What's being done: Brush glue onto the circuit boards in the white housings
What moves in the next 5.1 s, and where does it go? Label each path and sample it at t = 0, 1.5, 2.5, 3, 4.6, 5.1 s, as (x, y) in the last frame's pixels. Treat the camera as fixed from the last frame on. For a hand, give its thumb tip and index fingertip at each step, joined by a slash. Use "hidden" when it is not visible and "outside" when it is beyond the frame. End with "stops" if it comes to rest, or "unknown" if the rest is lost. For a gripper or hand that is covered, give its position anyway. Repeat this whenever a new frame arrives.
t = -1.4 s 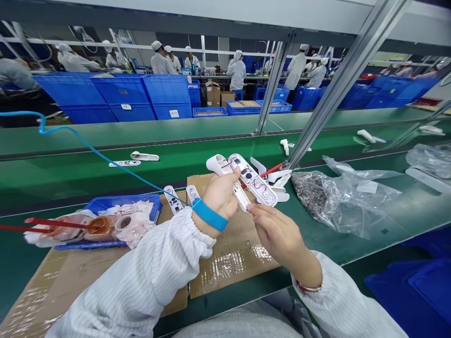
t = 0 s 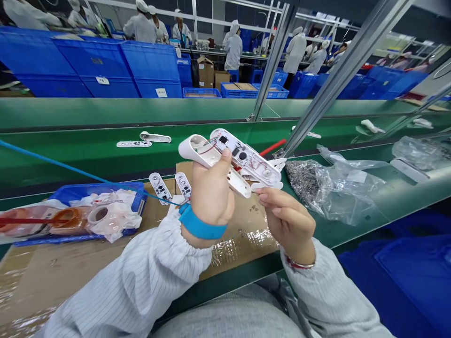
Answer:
white housing with circuit board: (229, 161) (198, 145) (201, 151) (211, 154) hidden (192, 136)
white housing with circuit board: (145, 140) (145, 140) (145, 140) (145, 140) (145, 140) (198, 105)
long red glue brush: (272, 147) (272, 147) (272, 147) (272, 147) (310, 124) (340, 146)
left hand: (230, 146)/(221, 137) (203, 133)/(194, 120) (207, 139)/(199, 128) (220, 150)/(205, 141) unknown

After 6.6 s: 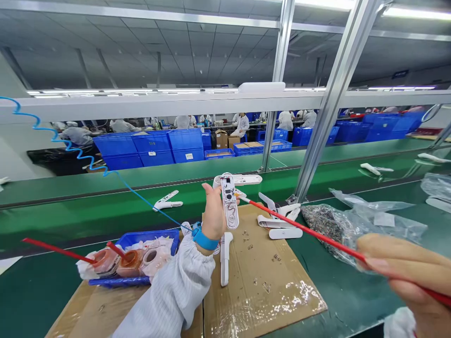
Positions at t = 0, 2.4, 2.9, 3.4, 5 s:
white housing with circuit board: (231, 194) (249, 164) (255, 174) (248, 176) (236, 194)
long red glue brush: (342, 247) hidden hidden (357, 248) hidden
left hand: (203, 183)/(233, 184) (249, 173)/(242, 168) (252, 183)/(244, 176) (249, 176)/(239, 173) (232, 190)/(225, 193)

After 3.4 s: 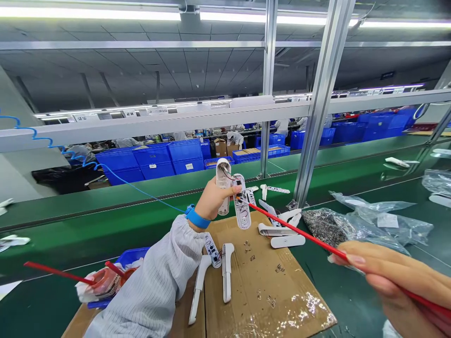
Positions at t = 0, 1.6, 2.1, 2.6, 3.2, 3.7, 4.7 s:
white housing with circuit board: (233, 192) (234, 205) (247, 208) stops
white housing with circuit board: (221, 263) (221, 263) (221, 263) (230, 267) (255, 268) (254, 261) (256, 247)
long red glue brush: (345, 256) hidden (286, 232) (276, 250) (288, 261) (330, 311) (323, 284)
left hand: (244, 187)/(234, 184) (231, 199)/(225, 202) (235, 245)/(230, 241) (242, 266)/(238, 256) (256, 241)/(250, 249) (251, 228)/(246, 244) (241, 224)/(249, 237)

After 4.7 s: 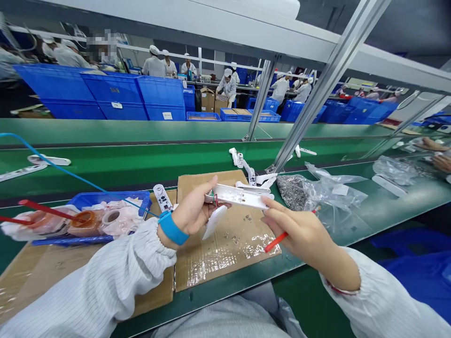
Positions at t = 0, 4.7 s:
white housing with circuit board: (233, 200) (192, 128)
long red glue brush: (289, 233) (327, 164)
left hand: (219, 177)/(227, 190) (186, 122)/(197, 120)
right hand: (271, 218)/(265, 214) (333, 178)/(364, 173)

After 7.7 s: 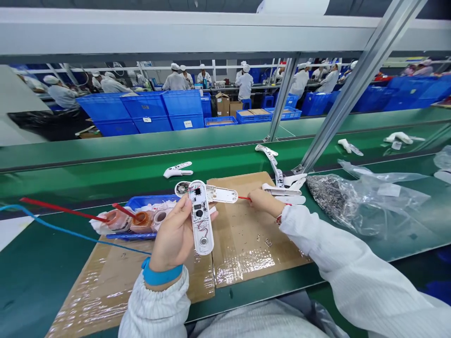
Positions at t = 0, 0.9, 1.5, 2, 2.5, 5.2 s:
white housing with circuit board: (202, 208) (215, 204) (216, 207) (215, 207) (216, 209) (248, 185)
long red glue brush: (247, 198) (258, 188) (257, 186) (256, 184) (254, 185) hidden
left hand: (192, 198)/(198, 186) (208, 202)/(209, 190) (211, 206)/(208, 192) (209, 206)/(208, 191) (211, 207)/(211, 194) (270, 188)/(252, 181)
right hand: (245, 202)/(248, 196) (237, 178)/(239, 182) (236, 176)/(238, 182) (235, 176)/(236, 182) (235, 180)/(236, 185) unknown

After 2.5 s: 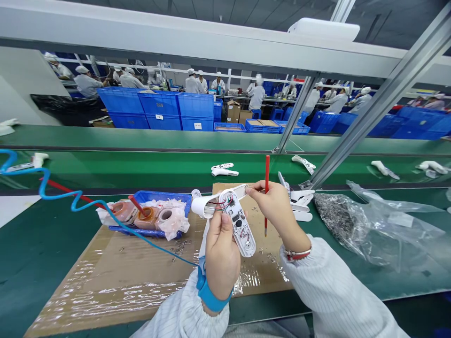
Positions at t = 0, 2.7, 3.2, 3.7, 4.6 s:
white housing with circuit board: (228, 214) (266, 195) (266, 202) (260, 210) (243, 202)
long red glue brush: (266, 195) hidden hidden hidden (397, 237)
left hand: (224, 212)/(224, 198) (288, 200)/(269, 191) (289, 221)/(274, 210) (270, 194)/(260, 190) (250, 187)/(237, 179)

